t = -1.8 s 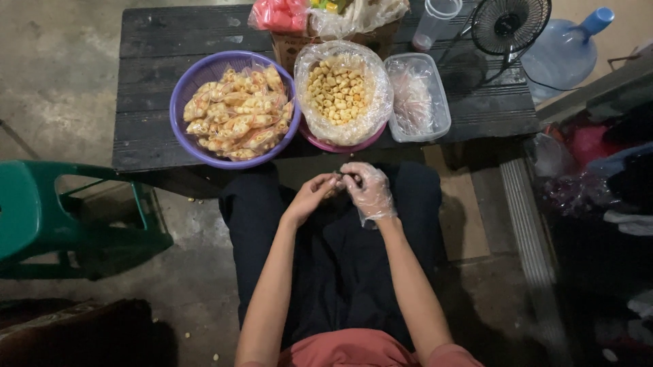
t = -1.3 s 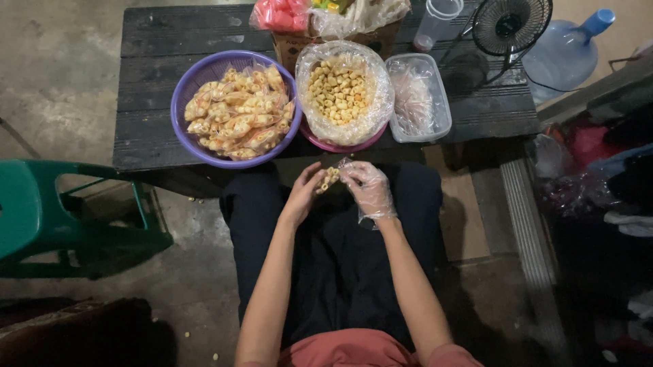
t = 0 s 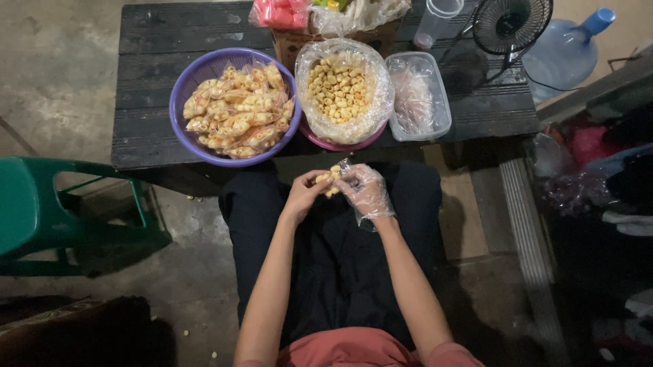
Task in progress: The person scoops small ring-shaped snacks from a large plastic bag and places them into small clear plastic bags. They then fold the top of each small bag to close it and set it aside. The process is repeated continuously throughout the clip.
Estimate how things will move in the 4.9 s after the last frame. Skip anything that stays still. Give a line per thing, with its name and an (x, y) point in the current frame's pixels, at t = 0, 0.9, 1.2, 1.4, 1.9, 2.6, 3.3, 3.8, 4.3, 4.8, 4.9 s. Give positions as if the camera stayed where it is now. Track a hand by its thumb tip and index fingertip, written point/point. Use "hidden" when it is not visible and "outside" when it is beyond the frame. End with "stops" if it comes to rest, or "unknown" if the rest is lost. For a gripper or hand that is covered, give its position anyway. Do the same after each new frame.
small clear plastic snack bag: (331, 179) (331, 191) (329, 196) (328, 187) (322, 184) (318, 184) (320, 183) (323, 185) (324, 184) (328, 176) (324, 176)
left hand: (332, 179)/(330, 172) (332, 180)/(330, 183) (324, 166)/(344, 179) (315, 161)/(342, 168) (312, 163)/(335, 166) (313, 164)/(328, 164) (335, 181)/(328, 165) (340, 191)/(333, 173) (342, 189)/(336, 170) (332, 179)/(324, 166) (331, 179)/(322, 166)
right hand: (333, 182)/(341, 179) (335, 179)/(341, 176) (331, 184)/(335, 172) (347, 158)/(348, 148) (320, 114)/(325, 99) (322, 97)/(324, 89) (338, 148)/(342, 139) (339, 179)/(335, 174) (337, 176)/(338, 173) (342, 172)/(344, 170) (337, 175)/(340, 171)

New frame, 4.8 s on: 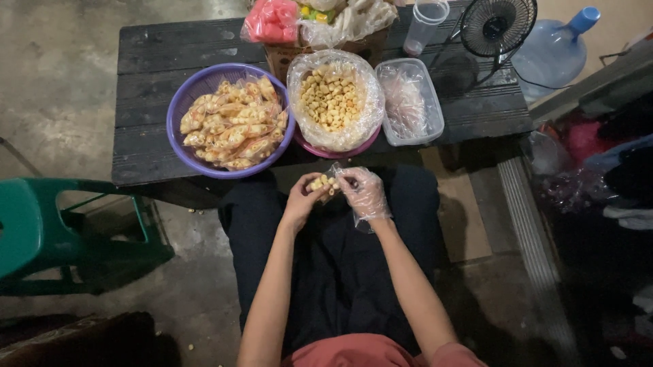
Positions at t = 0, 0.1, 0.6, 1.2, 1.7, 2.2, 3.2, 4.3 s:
small clear plastic snack bag: (323, 183) (320, 183) (321, 183) (321, 183) (324, 202) (319, 191) (317, 192) (323, 192)
left hand: (328, 186)/(320, 174) (327, 186)/(318, 173) (328, 187)/(320, 175) (329, 184)/(324, 178) (323, 173)/(340, 190) (306, 169)/(331, 174) (314, 173)/(327, 172) (338, 194)/(329, 175)
right hand: (337, 179)/(338, 177) (332, 182)/(335, 178) (332, 184)/(335, 177) (331, 184)/(334, 178) (328, 189)/(332, 179) (342, 141)/(343, 136) (317, 115)/(320, 112) (337, 177)/(339, 172)

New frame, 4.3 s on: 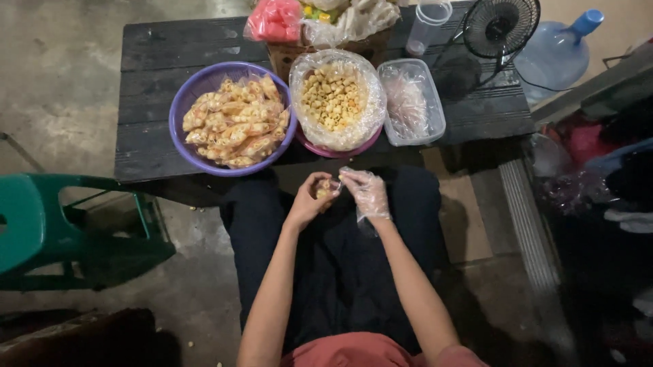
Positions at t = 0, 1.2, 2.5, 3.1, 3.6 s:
left hand: (340, 194)/(331, 175) (340, 195)/(330, 174) (332, 185)/(330, 178) (331, 185)/(328, 177) (328, 181)/(331, 179)

